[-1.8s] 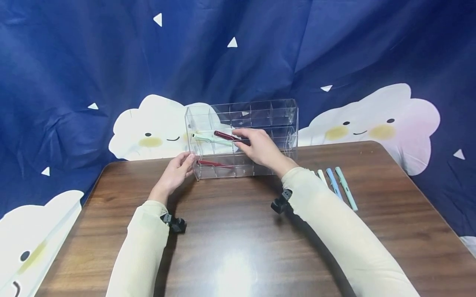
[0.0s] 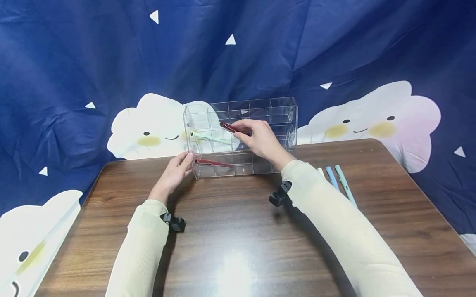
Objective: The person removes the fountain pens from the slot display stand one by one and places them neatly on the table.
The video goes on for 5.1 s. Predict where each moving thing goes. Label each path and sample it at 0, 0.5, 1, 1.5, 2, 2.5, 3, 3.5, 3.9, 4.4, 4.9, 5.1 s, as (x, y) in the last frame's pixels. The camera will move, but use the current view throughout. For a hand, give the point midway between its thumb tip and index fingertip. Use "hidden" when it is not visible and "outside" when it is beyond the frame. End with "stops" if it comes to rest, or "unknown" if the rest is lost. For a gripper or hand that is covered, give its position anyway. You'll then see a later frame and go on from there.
dark red fountain pen: (235, 131) (237, 126) (239, 123) (244, 123) (251, 128) (265, 134) (272, 138) (280, 143) (288, 148) (298, 153) (309, 159) (311, 160)
right hand: (238, 131) (241, 125) (244, 122) (248, 124) (257, 128) (270, 134) (276, 138) (286, 144) (293, 148) (303, 152) (311, 155) (315, 156)

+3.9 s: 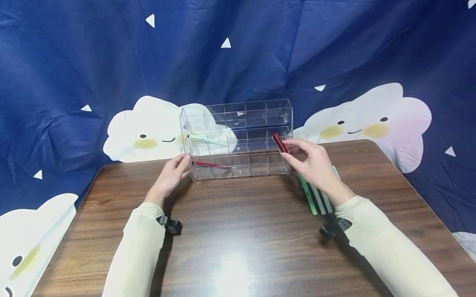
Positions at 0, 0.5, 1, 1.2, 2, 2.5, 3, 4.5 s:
dark red fountain pen: (283, 149) (293, 154) (304, 160) (306, 160) (324, 164) (336, 167) (345, 172) (348, 177)
right hand: (289, 149) (299, 153) (307, 156) (310, 156) (327, 161) (340, 163) (348, 167) (352, 176)

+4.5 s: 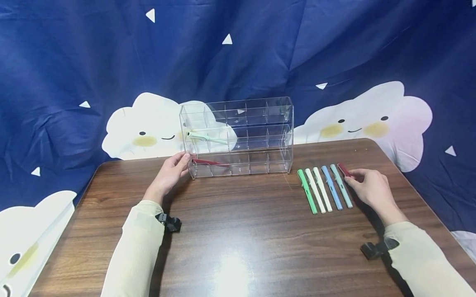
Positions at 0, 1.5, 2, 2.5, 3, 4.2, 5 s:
right hand: (353, 174) (340, 158) (319, 154) (300, 153) (278, 154) (243, 160) (224, 159)

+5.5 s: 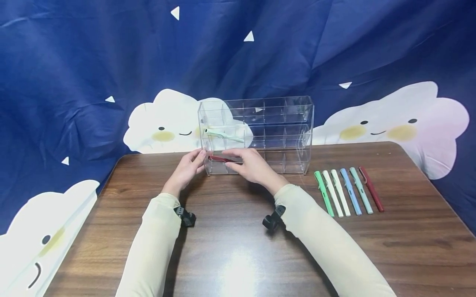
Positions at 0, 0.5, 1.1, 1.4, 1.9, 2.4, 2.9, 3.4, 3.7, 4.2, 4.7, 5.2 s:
dark red fountain pen: (226, 160) (226, 159) (227, 159) (229, 159) (230, 158) (232, 153) (238, 149) (246, 147) (251, 147) (263, 150) (274, 152) (279, 155)
right hand: (229, 159) (227, 158) (227, 160) (229, 159) (230, 158) (231, 152) (239, 148) (248, 148) (255, 148) (266, 150) (277, 152) (282, 154)

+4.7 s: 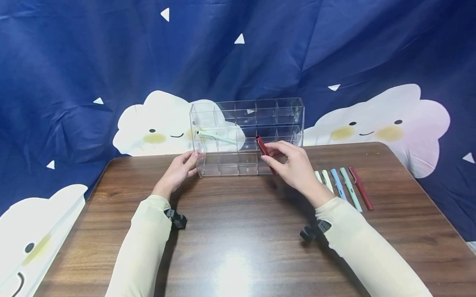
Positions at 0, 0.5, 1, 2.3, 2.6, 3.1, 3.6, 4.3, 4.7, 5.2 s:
dark red fountain pen: (266, 153) (271, 157) (281, 156) (304, 164) (309, 166) (323, 168) (333, 173) (350, 175) (362, 177) (368, 179)
right hand: (268, 153) (274, 155) (284, 156) (306, 162) (312, 165) (325, 167) (335, 169) (352, 170) (364, 171) (372, 172)

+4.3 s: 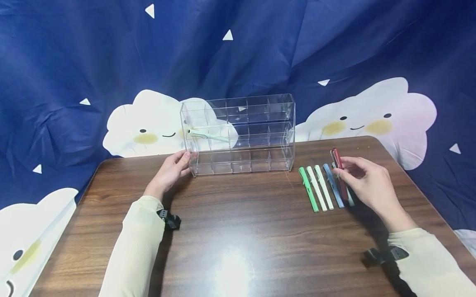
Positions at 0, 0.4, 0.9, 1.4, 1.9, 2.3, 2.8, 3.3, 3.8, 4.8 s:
dark red fountain pen: (341, 170) (353, 172) (359, 174) stops
right hand: (343, 165) (355, 166) (363, 166) (364, 166) (364, 170) (364, 171) (366, 168) (362, 158) (352, 153) (310, 144)

